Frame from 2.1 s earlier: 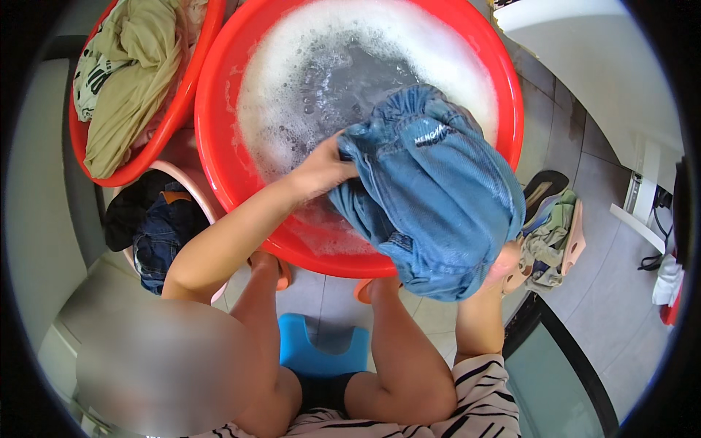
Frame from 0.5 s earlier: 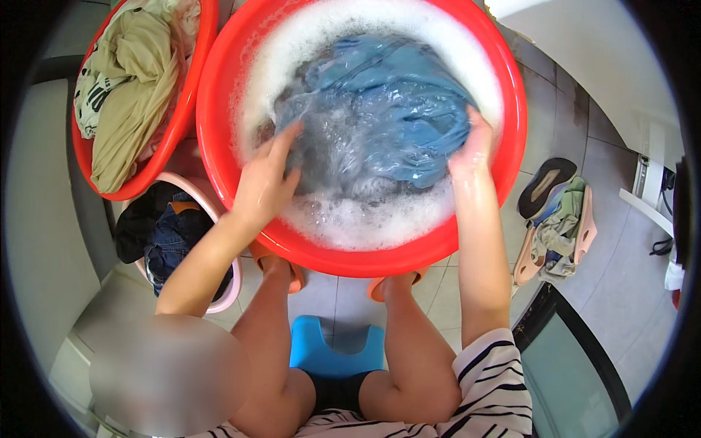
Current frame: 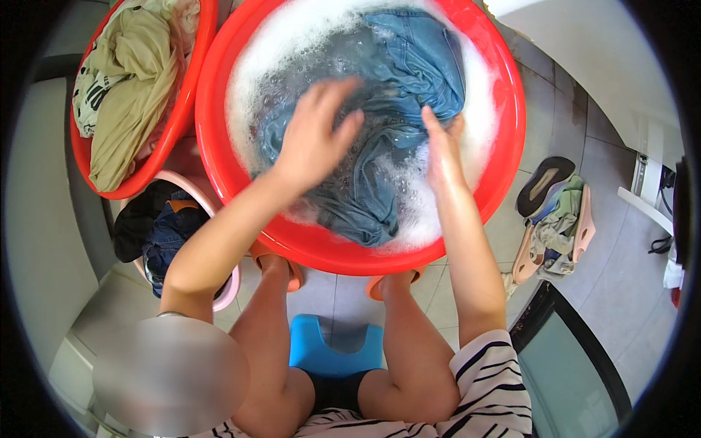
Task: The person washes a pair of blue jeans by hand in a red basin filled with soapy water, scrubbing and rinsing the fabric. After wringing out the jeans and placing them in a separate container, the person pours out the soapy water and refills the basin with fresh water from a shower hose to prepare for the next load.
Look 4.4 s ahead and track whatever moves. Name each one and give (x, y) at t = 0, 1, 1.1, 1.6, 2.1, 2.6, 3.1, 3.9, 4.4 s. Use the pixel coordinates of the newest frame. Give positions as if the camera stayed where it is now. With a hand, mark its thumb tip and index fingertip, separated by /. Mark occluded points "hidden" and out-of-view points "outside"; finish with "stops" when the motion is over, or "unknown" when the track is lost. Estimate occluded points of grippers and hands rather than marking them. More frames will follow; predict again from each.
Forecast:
blue jeans: (383, 120) (370, 123) (364, 124) (359, 112) (367, 129) (365, 127) (369, 128) (391, 202) (368, 143)
left hand: (357, 116)/(355, 85) (354, 145)/(355, 113) (348, 123)/(344, 92) (346, 119)/(334, 114) (380, 108)/(369, 106) (354, 122)/(342, 96) (321, 153)/(314, 138) (326, 198)/(309, 171) (355, 115)/(347, 73)
right hand: (426, 106)/(448, 102) (379, 153)/(407, 112) (370, 137)/(392, 102) (391, 130)/(387, 129) (402, 122)/(390, 129) (372, 131)/(393, 105) (409, 155)/(416, 138) (484, 252)/(516, 231) (382, 103)/(397, 89)

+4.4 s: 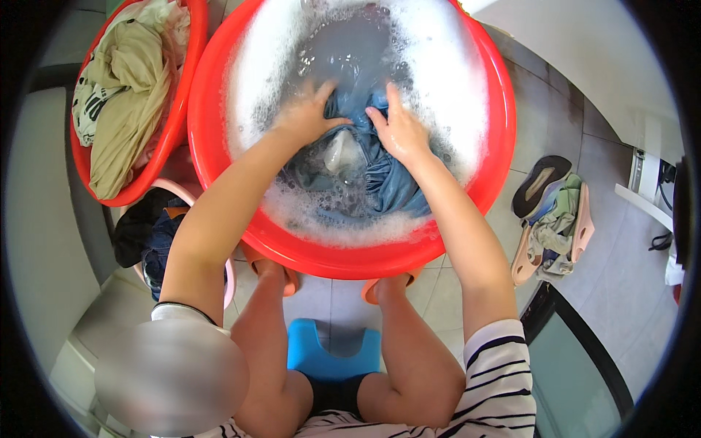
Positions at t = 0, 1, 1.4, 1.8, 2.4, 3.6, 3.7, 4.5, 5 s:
blue jeans: (361, 148) (358, 143) (354, 159) (343, 172) (355, 156) (357, 141) (358, 147) (360, 163) (364, 163)
left hand: (347, 120)/(339, 79) (340, 95)/(323, 80) (352, 113)/(331, 85) (384, 126)/(370, 111) (342, 122)/(331, 92) (347, 108)/(335, 76) (342, 114)/(335, 87) (386, 134)/(375, 135) (345, 120)/(317, 83)
right hand: (374, 108)/(389, 93) (405, 104)/(425, 91) (371, 111)/(391, 110) (373, 98)/(362, 98) (365, 124)/(382, 107) (373, 103)/(386, 90) (378, 107)/(386, 106) (378, 105)/(364, 108) (372, 113)/(382, 106)

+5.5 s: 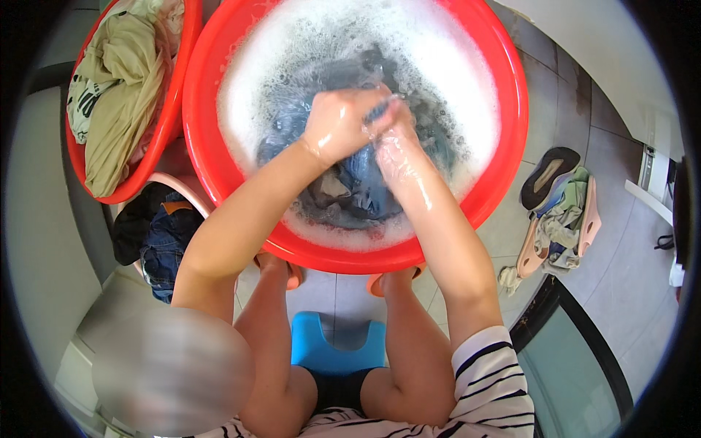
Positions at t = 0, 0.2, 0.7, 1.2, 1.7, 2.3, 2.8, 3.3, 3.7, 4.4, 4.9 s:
blue jeans: (356, 159) (357, 147) (365, 139) (364, 154) (356, 152) (364, 161) (376, 139) (370, 128) (353, 155) (355, 157) (366, 133)
left hand: (401, 111)/(386, 99) (376, 75)/(362, 82) (357, 74)/(348, 70) (389, 105)/(384, 92) (408, 129)/(393, 126) (334, 110)/(339, 90) (294, 103)/(297, 90) (233, 85)/(244, 61) (271, 184)/(283, 146) (340, 133)/(330, 107) (327, 147)/(322, 107)
right hand: (383, 88)/(372, 84) (378, 91)/(361, 99) (402, 91)/(397, 100) (399, 83)/(383, 80) (388, 95)/(371, 99) (379, 125)/(404, 102) (440, 92)/(442, 84) (512, 204)/(537, 166) (419, 217)/(412, 175) (380, 122)/(392, 122) (420, 158)/(411, 163)

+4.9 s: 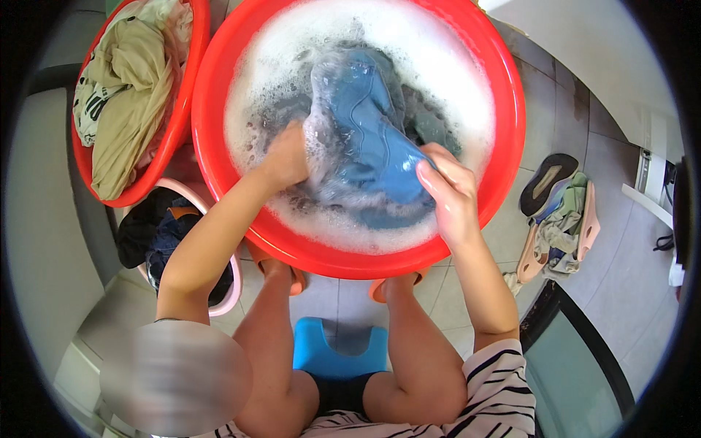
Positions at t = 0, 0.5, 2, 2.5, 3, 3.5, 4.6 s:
left hand: (329, 156)/(324, 117) (306, 127)/(295, 128) (350, 101)/(323, 69) (371, 93)/(363, 87) (351, 149)/(355, 127) (332, 100)/(333, 90) (342, 135)/(331, 117)
right hand: (420, 166)/(411, 172) (434, 130)/(445, 106) (366, 113)/(376, 91) (385, 88)/(376, 99) (367, 166)/(390, 126) (390, 106)/(395, 105) (375, 124)/(408, 107)

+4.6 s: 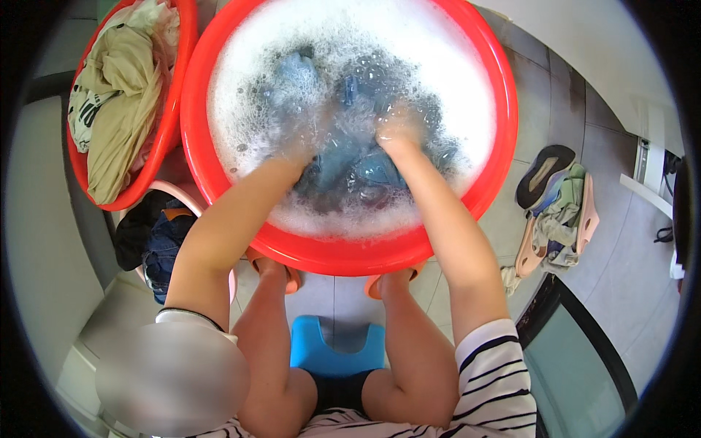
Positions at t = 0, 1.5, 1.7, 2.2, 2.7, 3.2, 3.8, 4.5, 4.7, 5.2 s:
blue jeans: (350, 137) (346, 131) (366, 130) (366, 138) (372, 139) (371, 128) (363, 136) (379, 126) (355, 124) (363, 133)
left hand: (330, 132)/(318, 114) (329, 116)/(318, 99) (308, 83)/(305, 86) (264, 149)/(284, 124) (332, 134)/(321, 129) (274, 93)/(295, 90) (339, 118)/(327, 89) (299, 90)/(311, 88) (274, 120)/(291, 88) (311, 133)/(317, 122)
right hand: (362, 119)/(395, 102) (373, 121)/(373, 109) (394, 119)/(404, 114) (420, 193)/(432, 178) (359, 105)/(378, 108) (464, 133)/(451, 107) (374, 121)/(400, 96) (462, 125)/(435, 106) (445, 151)/(440, 117) (380, 124)/(395, 98)

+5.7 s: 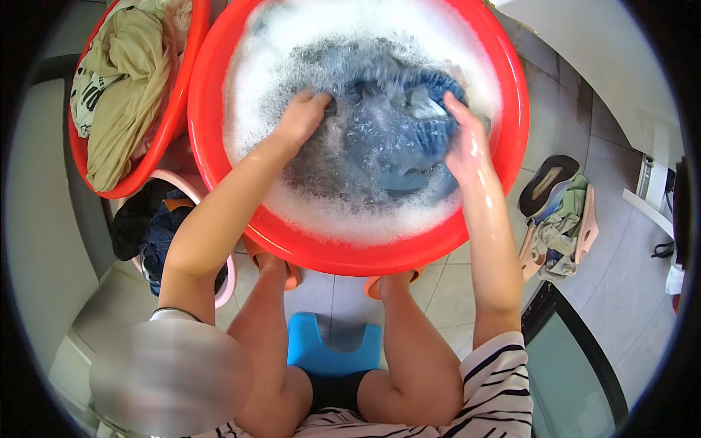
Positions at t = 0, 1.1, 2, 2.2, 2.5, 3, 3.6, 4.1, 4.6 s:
blue jeans: (389, 126) (369, 122) (378, 110) (372, 119) (371, 114) (387, 117) (372, 128) (375, 122) (391, 128)
left hand: (331, 108)/(333, 104) (341, 136)/(338, 118) (342, 123)/(359, 86) (334, 125)/(332, 111) (346, 129)/(341, 115) (313, 77)/(323, 68) (347, 127)/(347, 108) (357, 123)/(353, 109) (340, 174)/(329, 118)
right hand: (450, 95)/(436, 93) (375, 121)/(384, 111) (386, 122)/(392, 105) (389, 109)/(386, 117) (400, 101)/(375, 95) (486, 106)/(461, 96) (379, 135)/(385, 118) (401, 123)/(398, 109) (429, 151)/(428, 126)

